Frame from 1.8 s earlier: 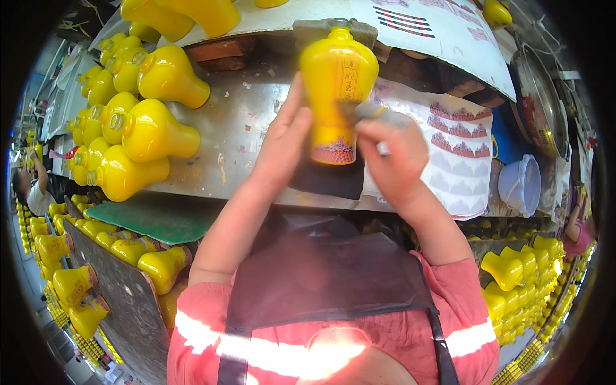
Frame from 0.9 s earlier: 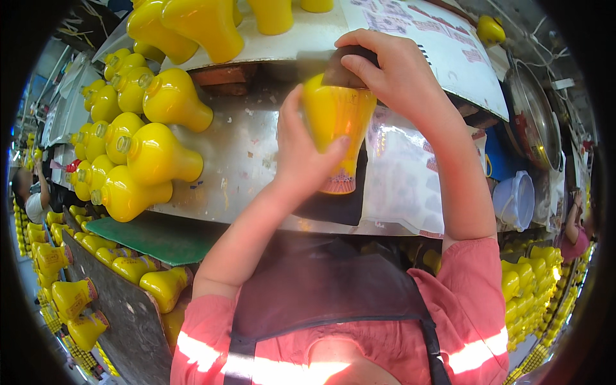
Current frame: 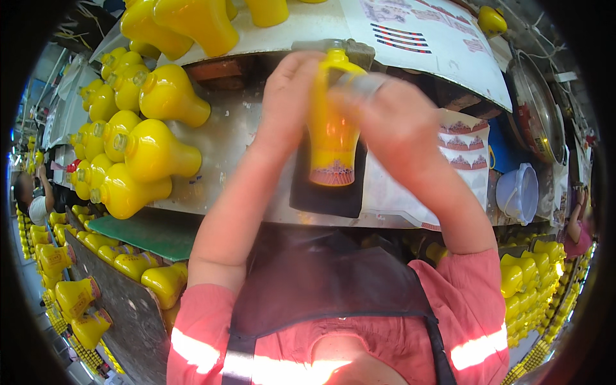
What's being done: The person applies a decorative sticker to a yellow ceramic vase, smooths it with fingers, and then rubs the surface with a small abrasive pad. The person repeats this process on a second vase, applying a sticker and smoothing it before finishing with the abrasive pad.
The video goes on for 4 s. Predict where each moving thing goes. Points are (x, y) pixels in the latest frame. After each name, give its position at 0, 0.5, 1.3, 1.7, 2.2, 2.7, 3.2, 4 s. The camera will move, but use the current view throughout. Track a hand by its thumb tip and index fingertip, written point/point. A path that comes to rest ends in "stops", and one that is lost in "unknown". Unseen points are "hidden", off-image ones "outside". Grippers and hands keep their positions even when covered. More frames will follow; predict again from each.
flat brown scraper pad: (343, 85) (352, 116) (364, 107) (354, 59) (360, 90) (355, 112) (360, 150) (427, 161)
left hand: (311, 60)/(323, 58) (329, 74)/(326, 56) (346, 129)/(299, 68) (346, 137)/(294, 78) (335, 156)/(300, 102) (327, 168)/(298, 108) (323, 166)/(304, 116) (331, 131)/(289, 85)
right hand: (353, 114)/(346, 98) (373, 128)/(360, 114) (371, 103)/(376, 85) (356, 49)/(362, 43) (369, 109)/(370, 100) (356, 129)/(363, 121) (365, 159)/(368, 149) (424, 112)/(417, 123)

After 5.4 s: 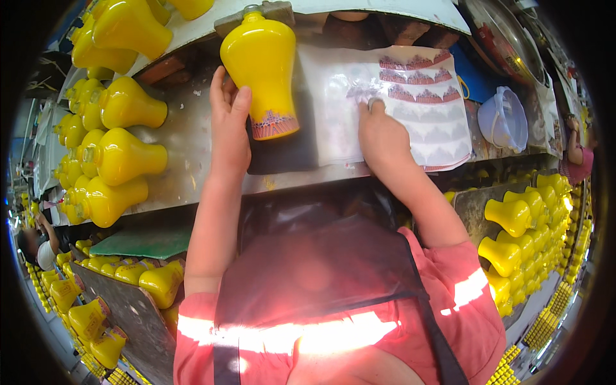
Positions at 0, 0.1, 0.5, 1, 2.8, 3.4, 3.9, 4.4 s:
flat brown scraper pad: hidden hidden hidden hidden (424, 143) (425, 87) (370, 23) hidden
lotus flower sticker: (362, 92) (360, 107) (360, 123) (360, 145) (328, 133) (327, 58) (268, 3) (272, 60)
left hand: (247, 87)/(227, 67) (241, 97)/(218, 75) (264, 125)/(253, 96) (291, 140)/(300, 134) (311, 130)/(304, 120) (247, 70)/(231, 50) (278, 73)/(237, 50) (247, 47)/(237, 37)
right hand: (370, 127)/(366, 110) (369, 141)/(363, 126) (363, 149)/(355, 128) (362, 182)/(351, 154) (378, 81)/(359, 73) (354, 43)/(350, 54) outside (305, 101)/(273, 84)

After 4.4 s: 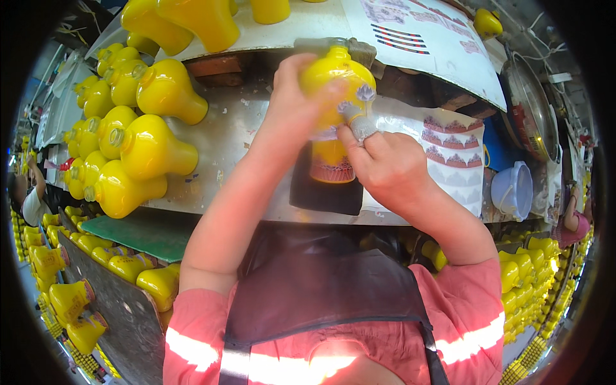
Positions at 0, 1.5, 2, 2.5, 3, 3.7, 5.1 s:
flat brown scraper pad: hidden (383, 177) (366, 182) (367, 181) (375, 188) (372, 187) (367, 183)
lotus flower sticker: (350, 104) (339, 114) stops
left hand: (326, 78)/(310, 60) (305, 123)/(297, 91) (316, 130)/(300, 93) (339, 115)/(329, 65) (316, 124)/(293, 79) (338, 119)/(328, 68) (340, 129)/(325, 64)
right hand: (365, 149)/(343, 127) (357, 127)/(377, 85) (352, 129)/(373, 87) (347, 128)/(375, 88) (358, 132)/(371, 95) (357, 131)/(372, 94) (352, 134)/(370, 95)

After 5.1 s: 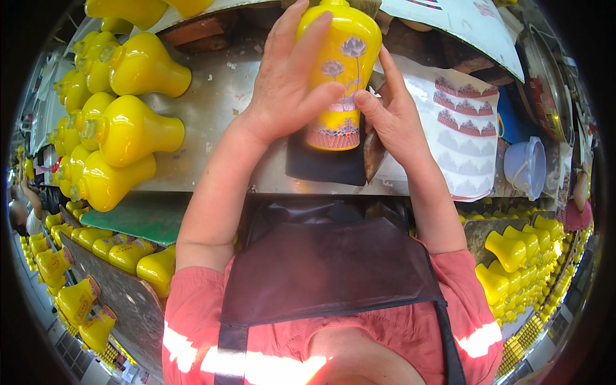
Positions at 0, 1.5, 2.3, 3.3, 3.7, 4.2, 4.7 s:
flat brown scraper pad: (373, 149) (388, 107) (404, 139) (374, 141) (376, 142) (406, 127) (357, 9)
left hand: (340, 87)/(318, 13) (351, 83)/(297, 31) (299, 75)/(278, 37) (337, 81)/(327, 21) (339, 81)/(328, 22) (341, 82)/(325, 19) (345, 83)/(312, 14)
right hand: (354, 93)/(374, 50) (359, 43)/(343, 7) (381, 68)/(387, 38) (352, 83)/(379, 36) (353, 84)/(379, 36) (395, 52)/(385, 40) (364, 8)/outside

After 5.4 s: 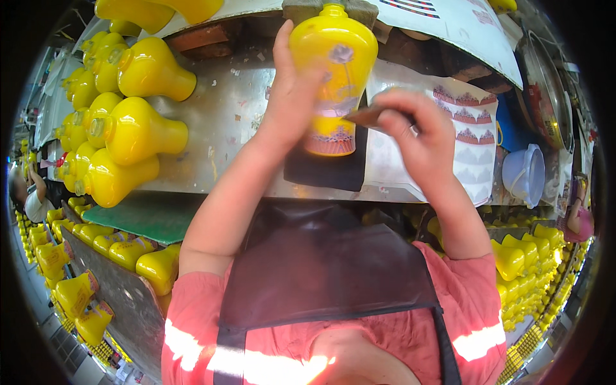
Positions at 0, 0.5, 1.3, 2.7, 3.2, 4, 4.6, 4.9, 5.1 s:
flat brown scraper pad: (368, 116) (371, 151) (391, 91) (355, 31) (366, 126) (377, 149) (344, 105) (344, 83) (343, 67)
lotus flower sticker: (333, 81) (331, 80) (336, 81) (325, 80) (327, 80) (344, 77) (349, 76) (351, 76) (336, 87)
left hand: (324, 64)/(295, 29) (342, 95)/(313, 32) unknown
right hand: (379, 118)/(375, 104) (351, 101)/(372, 54) (367, 34)/(371, 33) (366, 47)/(366, 27) (380, 126)/(379, 117) (349, 100)/(362, 63) (359, 122)/(357, 118) (323, 157)/(309, 148) (357, 75)/(344, 48)

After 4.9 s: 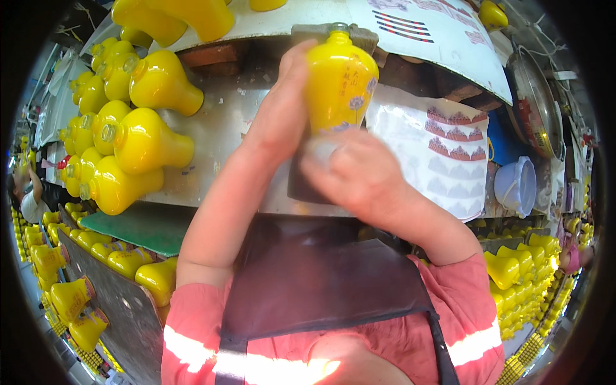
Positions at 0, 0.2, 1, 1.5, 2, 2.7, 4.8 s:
flat brown scraper pad: (346, 107) (346, 92) (346, 74) (369, 38) (346, 101) (373, 171) (371, 164)
lotus flower sticker: (352, 100) (338, 110) (337, 111) (342, 109) (337, 109) (334, 104) (332, 100)
left hand: (302, 55)/(315, 41) (313, 58)/(317, 46) (322, 49)/(328, 43) (336, 61)/(323, 46) (317, 57)/(320, 45) (337, 105)/(309, 54) (339, 131)/(292, 65)
right hand: (326, 175)/(313, 167) (359, 100)/(348, 75) (357, 107)/(340, 93) (378, 47)/(375, 25) (358, 137)/(347, 122) (346, 129)/(360, 81) (349, 116)/(368, 84)

